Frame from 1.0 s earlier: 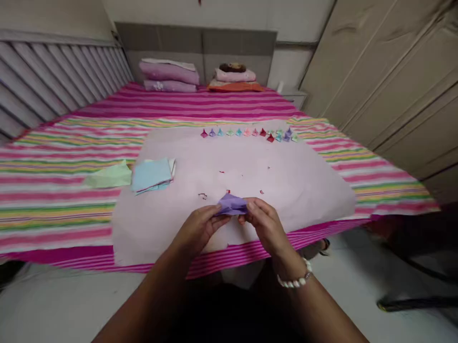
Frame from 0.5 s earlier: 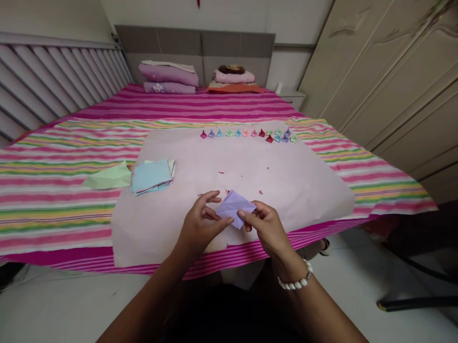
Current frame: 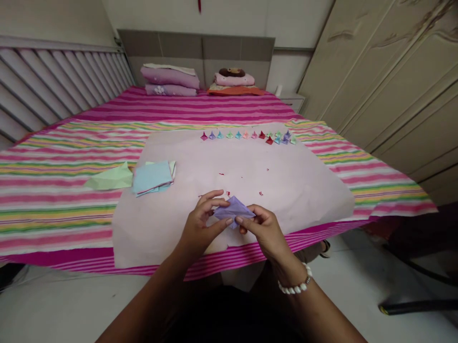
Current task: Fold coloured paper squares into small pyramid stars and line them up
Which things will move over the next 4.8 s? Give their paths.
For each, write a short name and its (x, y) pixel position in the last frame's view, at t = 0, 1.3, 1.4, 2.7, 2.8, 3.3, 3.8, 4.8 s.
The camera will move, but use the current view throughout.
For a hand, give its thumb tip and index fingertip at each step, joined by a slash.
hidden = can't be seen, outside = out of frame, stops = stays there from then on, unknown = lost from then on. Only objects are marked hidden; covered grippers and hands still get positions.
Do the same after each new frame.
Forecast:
purple folded origami paper: (234, 210) (234, 213) (234, 213) (231, 215) (232, 214) (239, 224) (239, 226) (232, 212)
left hand: (230, 220)/(229, 206) (232, 221)/(232, 219) (232, 220)/(231, 214) (232, 220)/(228, 200) (237, 225)/(232, 210) (232, 225)/(233, 229) (233, 228)/(233, 231) (230, 216)/(232, 208)

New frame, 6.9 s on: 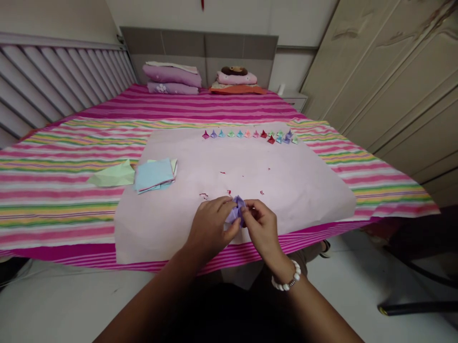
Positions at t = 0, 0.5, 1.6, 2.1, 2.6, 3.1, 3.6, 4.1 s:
left hand: (237, 219)/(239, 206) (240, 231)/(237, 214) (247, 238)/(243, 212) (233, 218)/(242, 211) (232, 217)/(240, 217) stops
right hand: (242, 207)/(238, 207) (242, 208)/(238, 207) (243, 207)/(241, 206) (241, 210)/(238, 206) (242, 213)/(235, 205) (248, 201)/(241, 209) (248, 202)/(235, 202) (245, 217)/(242, 194)

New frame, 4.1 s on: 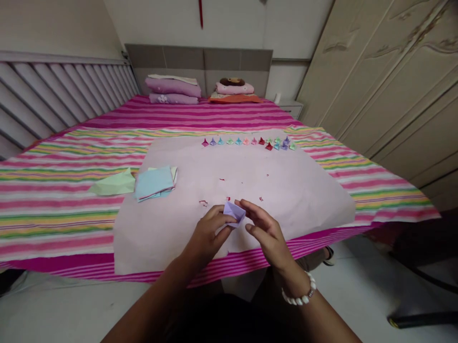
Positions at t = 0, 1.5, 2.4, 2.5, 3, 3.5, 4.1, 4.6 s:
purple folded origami paper: (234, 212) (230, 217) (227, 218) (226, 218) (228, 221) (227, 221) (226, 222) (227, 227)
left hand: (231, 225)/(238, 224) (233, 212)/(231, 218) (229, 208)/(230, 216) (230, 209)/(229, 217) (233, 210)/(229, 219) (233, 210)/(230, 216) (231, 216)/(233, 206) (235, 221)/(234, 208)
right hand: (245, 224)/(241, 201) (234, 222)/(230, 237) (229, 234)/(235, 227) (230, 233)/(235, 230) (230, 236)/(234, 235) (234, 234)/(236, 235) (233, 236)/(236, 232) (241, 236)/(240, 241)

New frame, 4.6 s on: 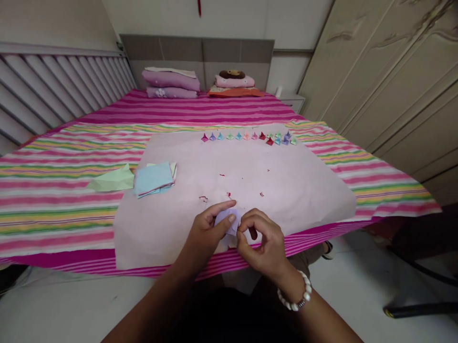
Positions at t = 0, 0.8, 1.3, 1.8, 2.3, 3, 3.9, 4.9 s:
left hand: (236, 216)/(235, 202) (234, 212)/(230, 200) (231, 210)/(228, 198) (229, 209)/(226, 196) (230, 213)/(230, 197) (232, 221)/(222, 200) (230, 223)/(237, 214) (230, 222)/(235, 216)
right hand: (241, 231)/(241, 235) (242, 230)/(239, 234) (234, 229)/(239, 232) (237, 230)/(240, 237) (235, 225)/(239, 235) (233, 226)/(241, 229) (232, 220)/(234, 226) (235, 222)/(235, 210)

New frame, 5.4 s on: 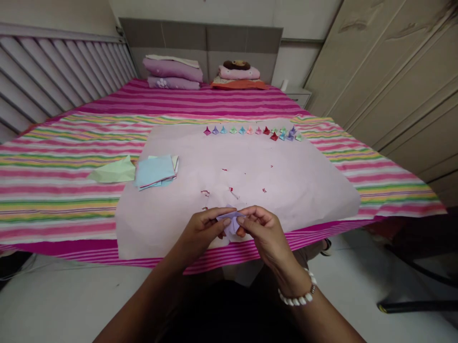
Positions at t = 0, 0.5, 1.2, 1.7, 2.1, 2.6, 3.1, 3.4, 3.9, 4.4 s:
purple folded origami paper: (231, 223) (234, 224) (235, 221) (237, 221) (234, 217) (233, 219) (231, 213) (235, 216) stops
left hand: (231, 220)/(236, 211) (233, 215)/(240, 219) (226, 221)/(234, 217) (233, 222)/(238, 216) (230, 223)/(234, 210) (233, 219)/(232, 221) (234, 217)/(234, 213) (233, 217)/(233, 216) (234, 216)/(229, 214) (234, 218)/(232, 212)
right hand: (237, 217)/(238, 215) (228, 223)/(232, 221) (245, 207)/(233, 215) (235, 220)/(237, 209) (238, 220)/(238, 212) (235, 219)/(236, 223) (240, 216)/(242, 218) (242, 211)/(239, 217) (236, 217)/(236, 217) (239, 216)/(234, 217)

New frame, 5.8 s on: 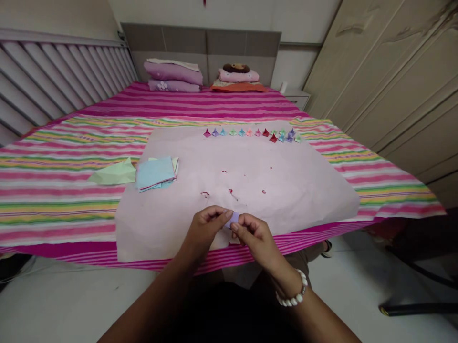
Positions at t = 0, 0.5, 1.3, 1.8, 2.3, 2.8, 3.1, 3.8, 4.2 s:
left hand: (232, 212)/(231, 217) (232, 215)/(224, 205) (236, 221)/(234, 218) (235, 217)/(233, 222) (238, 223)/(230, 218) (232, 219)/(225, 220) (234, 221)/(234, 216) (231, 220)/(235, 220) (234, 221)/(227, 227)
right hand: (231, 223)/(236, 235) (233, 220)/(235, 231) (237, 221)/(239, 216) (242, 221)/(241, 218) (237, 221)/(241, 214) (239, 218)/(252, 215) (237, 221)/(244, 214) (236, 219)/(228, 219) (235, 220)/(238, 227)

